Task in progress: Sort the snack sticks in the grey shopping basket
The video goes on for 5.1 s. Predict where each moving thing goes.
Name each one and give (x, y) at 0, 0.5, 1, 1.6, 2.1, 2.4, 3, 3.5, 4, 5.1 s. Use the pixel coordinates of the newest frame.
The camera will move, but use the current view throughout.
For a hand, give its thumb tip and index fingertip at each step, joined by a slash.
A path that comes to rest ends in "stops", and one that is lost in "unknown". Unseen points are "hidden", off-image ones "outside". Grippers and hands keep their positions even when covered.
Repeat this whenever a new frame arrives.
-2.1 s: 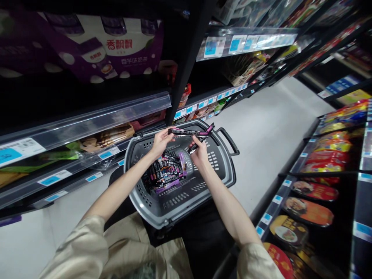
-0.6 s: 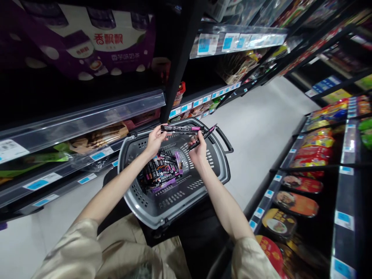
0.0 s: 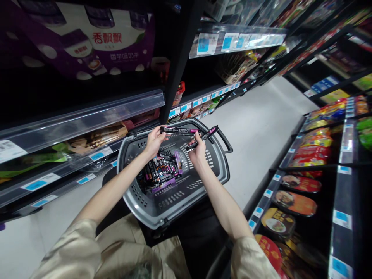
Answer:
bunch of black and pink snack sticks: (180, 130) (180, 131) (177, 140) (174, 144) (173, 144) (167, 136) (167, 134) (165, 130) (173, 142) (179, 135)
black and pink snack stick: (203, 138) (203, 138) (198, 134) (194, 134) (190, 135) (186, 135) (190, 138) (188, 137) (189, 136) (198, 137)
left hand: (168, 132)/(166, 127) (168, 133)/(166, 127) (179, 149)/(179, 135) (177, 147)/(179, 142) (180, 149)/(176, 142) (173, 135)/(167, 132) (169, 132)/(164, 130) (167, 130)/(160, 128) (178, 148)/(177, 141) (175, 140)/(175, 134)
right hand: (198, 129)/(198, 135) (198, 128)/(198, 135) (186, 133)/(191, 137) (183, 134)/(186, 137) (178, 138)/(182, 137) (176, 142)/(180, 142) (177, 142)/(183, 141) (177, 140)/(182, 141) (179, 139)/(185, 142) (183, 136)/(189, 141)

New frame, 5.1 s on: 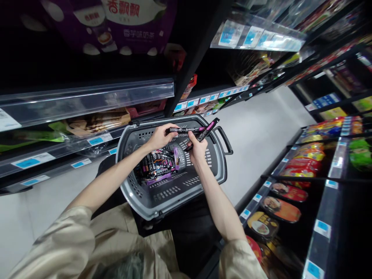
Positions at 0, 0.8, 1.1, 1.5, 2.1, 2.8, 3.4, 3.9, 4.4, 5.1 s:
bunch of black and pink snack sticks: (184, 130) (182, 127) (182, 126) (179, 131) (174, 117) (170, 117) (170, 116) (168, 113) (166, 108) (164, 109)
black and pink snack stick: (203, 134) (199, 132) (198, 131) (194, 130) (199, 129) (197, 135) (196, 133) (194, 131) stops
left hand: (179, 134)/(180, 129) (176, 131)/(178, 124) (176, 129)/(177, 124) (176, 137)/(173, 132) (180, 134)/(176, 129) (178, 130)/(174, 127) (178, 131)/(172, 126) (177, 128)/(172, 123) (175, 126)/(170, 121) (174, 125)/(169, 122)
right hand: (188, 131)/(193, 138) (183, 133)/(189, 135) (183, 132)/(189, 134) (181, 133)/(187, 134) (191, 132)/(196, 130) (184, 133)/(190, 132) (186, 134)/(190, 133) (190, 131)/(191, 133) (187, 132)/(189, 134) (183, 135)/(186, 136)

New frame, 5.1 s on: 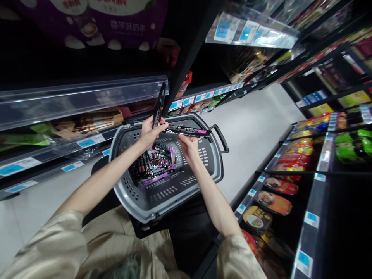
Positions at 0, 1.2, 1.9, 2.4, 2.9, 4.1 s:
bunch of black and pink snack sticks: (159, 108) (171, 118) stops
left hand: (169, 125)/(164, 121) (175, 132)/(172, 128) (174, 131)/(168, 128) (173, 131)/(168, 127) (174, 131)/(167, 128) (175, 133)/(169, 128)
right hand: (178, 135)/(182, 136) (184, 130)/(183, 128) (198, 124)/(184, 129) (189, 127)/(184, 130) (199, 124)/(183, 128) (173, 137)/(172, 137)

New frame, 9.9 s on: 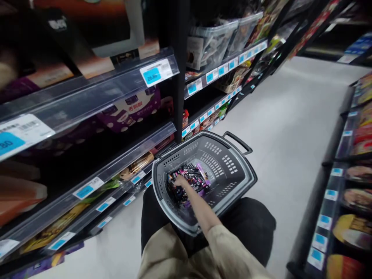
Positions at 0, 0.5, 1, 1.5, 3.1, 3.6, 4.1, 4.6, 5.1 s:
black and blue snack stick: hidden (208, 172) (217, 186) hidden hidden hidden hidden hidden hidden
black and blue snack stick: hidden (210, 173) (223, 187) hidden hidden hidden hidden hidden hidden
right hand: (172, 185)/(174, 182) (215, 173)/(216, 174) (230, 194)/(223, 195) unknown

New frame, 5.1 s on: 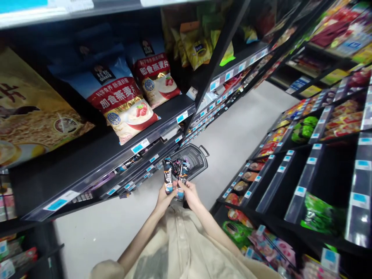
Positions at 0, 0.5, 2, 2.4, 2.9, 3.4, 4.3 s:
black and blue snack stick: (168, 176) (205, 177) (171, 182) (169, 183) (165, 180) stops
black and blue snack stick: (183, 181) (218, 180) (180, 182) (178, 185) (174, 181) (173, 178) (178, 185)
left hand: (178, 189)/(174, 184) (207, 184)/(207, 192) (172, 193)/(168, 190) (168, 197)/(167, 195) (166, 194)/(164, 193) (164, 188)/(161, 177) (157, 185)/(157, 183)
right hand: (179, 181)/(176, 183) (209, 183)/(208, 182) (171, 183)/(173, 187) (167, 186)/(168, 189) (165, 179)/(168, 184) (167, 175)/(167, 179) (168, 183)/(172, 185)

